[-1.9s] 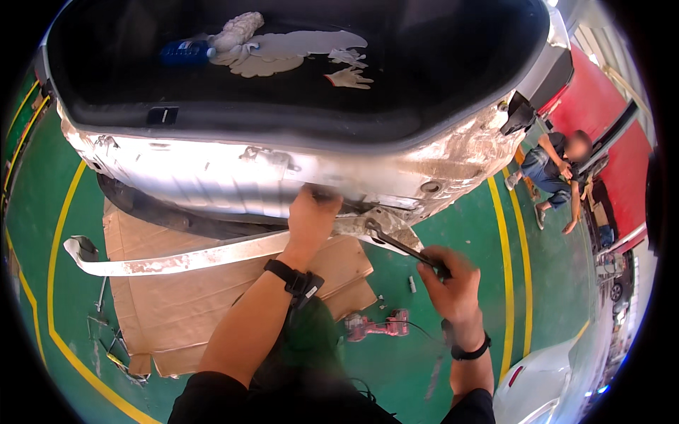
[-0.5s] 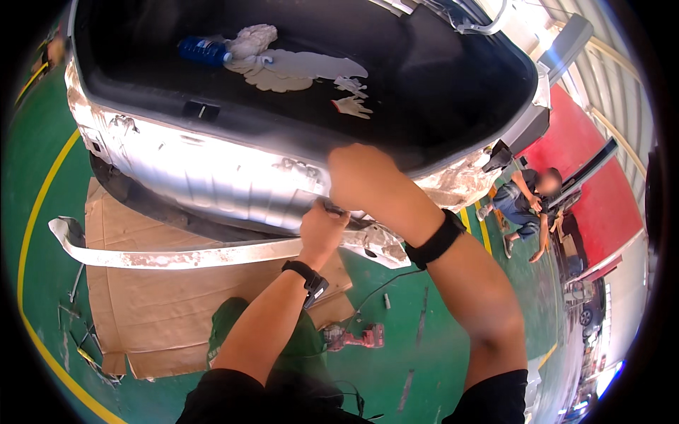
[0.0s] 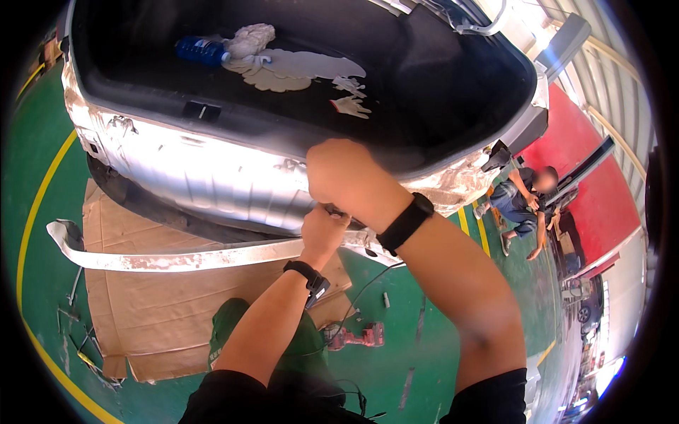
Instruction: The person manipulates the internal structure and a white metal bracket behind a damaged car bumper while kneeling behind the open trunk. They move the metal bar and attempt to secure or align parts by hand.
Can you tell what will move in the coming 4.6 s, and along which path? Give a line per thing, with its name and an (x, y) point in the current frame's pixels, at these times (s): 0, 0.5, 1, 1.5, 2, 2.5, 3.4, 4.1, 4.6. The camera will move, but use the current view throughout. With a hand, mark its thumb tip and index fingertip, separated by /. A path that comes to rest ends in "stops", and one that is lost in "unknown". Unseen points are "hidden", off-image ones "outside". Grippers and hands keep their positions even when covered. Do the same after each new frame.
black ratchet wrench: (332, 209) (323, 207) (308, 180) (300, 180) (305, 195) (314, 229) (296, 219) (276, 239) (281, 234)
left hand: (348, 212)/(335, 205) (348, 211)/(338, 209) (345, 211)/(333, 206) (321, 206)/(314, 201) (315, 195)/(317, 181) (306, 214)/(302, 208) (286, 220)/(270, 218) (264, 243)/(252, 247) (265, 242)/(254, 243)
right hand: (327, 185)/(323, 178) (331, 178)/(326, 167) (316, 187)/(323, 173) (308, 194)/(311, 173) (309, 215)/(308, 191) (334, 224)/(327, 221) (327, 217)/(319, 218) (314, 245)/(306, 244) (327, 260)/(323, 254)

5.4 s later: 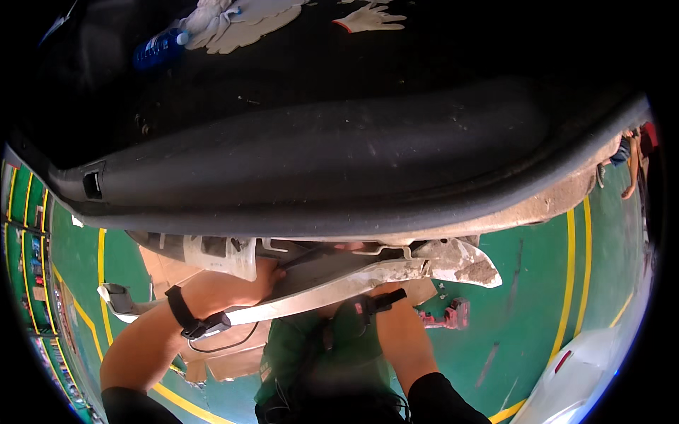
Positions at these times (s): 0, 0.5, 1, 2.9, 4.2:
white metal bumper bar: (297, 297) (297, 297) (297, 297) (297, 297) (255, 299)
black ratchet wrench: (297, 260) (263, 274) (301, 352) hidden hidden
left hand: (281, 272)/(272, 271) (249, 283)/(246, 279) (268, 372)/(266, 378) (434, 320)/(433, 305) (393, 261)/(404, 246)
right hand: (396, 235)/(376, 230) (395, 233)/(377, 226) (385, 236)/(367, 228) (464, 347)/(459, 343) (513, 258)/(504, 262)

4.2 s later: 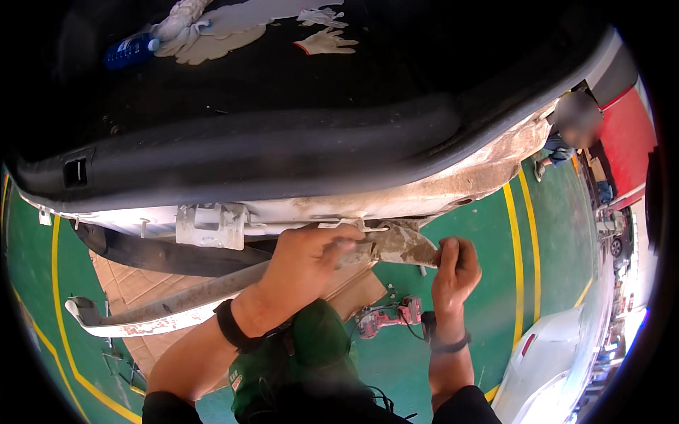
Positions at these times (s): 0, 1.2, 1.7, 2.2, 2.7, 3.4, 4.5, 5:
white metal bumper bar: (228, 291) (281, 284) (277, 281) (343, 253) (352, 251) (208, 281) (292, 273) (306, 272)
left hand: (348, 245)/(356, 233) (314, 251)/(310, 250) (309, 245)/(309, 242) (305, 268)/(318, 246) (314, 271)/(311, 255) (338, 263)/(346, 242) (315, 239)/(309, 231) (297, 243)/(305, 222)
right hand: (451, 240)/(443, 245) (422, 229)/(422, 232) stops

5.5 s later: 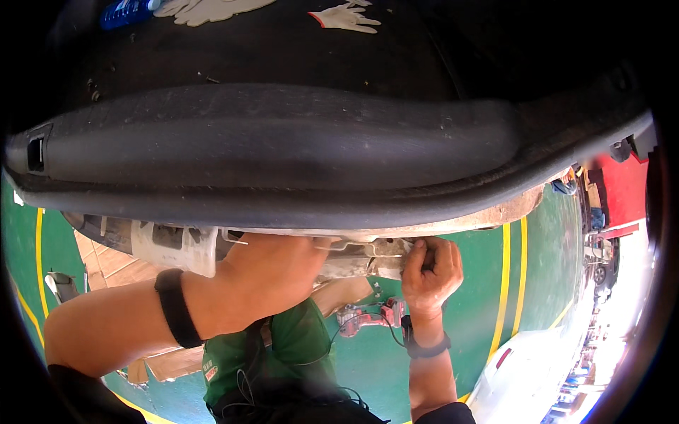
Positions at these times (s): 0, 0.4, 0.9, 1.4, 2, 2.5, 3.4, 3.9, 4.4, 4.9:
white metal bumper bar: (345, 265) (310, 276) (265, 286) (337, 263) (344, 264) (348, 262) (355, 263) (356, 264) (284, 282) (273, 283)
left hand: (301, 263)/(309, 252) (282, 251)/(282, 240) (277, 235)/(283, 223) (291, 278)/(289, 261) (298, 271)/(299, 264) (308, 266)/(314, 251) (321, 273)/(316, 268) (320, 270)/(319, 264) (301, 252)/(302, 243) (293, 247)/(287, 242)

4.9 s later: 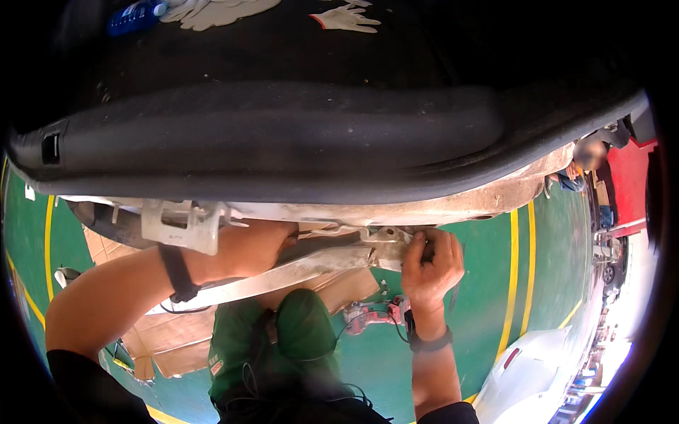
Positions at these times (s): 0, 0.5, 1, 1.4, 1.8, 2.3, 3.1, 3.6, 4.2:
white metal bumper bar: (276, 277) (333, 260) (357, 257) (203, 273) (212, 272) (274, 277) (220, 267) (266, 279) (324, 260)
left hand: (296, 240)/(290, 236) (301, 250)/(306, 241) (321, 260)/(323, 249) (312, 264)/(315, 252) (324, 269)/(332, 253) (309, 222)/(313, 213) (320, 265)/(332, 246) (315, 226)/(317, 218) (308, 242)/(299, 238)

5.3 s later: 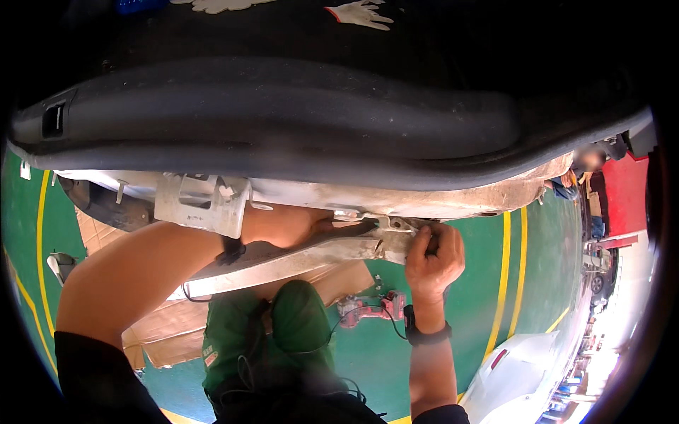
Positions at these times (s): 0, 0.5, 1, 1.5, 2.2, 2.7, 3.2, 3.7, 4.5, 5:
white metal bumper bar: (274, 268) (271, 269) (349, 246) (378, 245) (283, 267) (381, 242) (220, 252) (356, 246) (290, 264) (347, 247)
left hand: (328, 225)/(335, 208) (316, 222)/(304, 217) (326, 236)/(322, 229) (340, 243)/(341, 234) (318, 230)/(320, 221) (338, 266)/(330, 257) (336, 255)/(333, 248) (331, 239)/(335, 228) (318, 225)/(315, 218) (323, 235)/(326, 223)

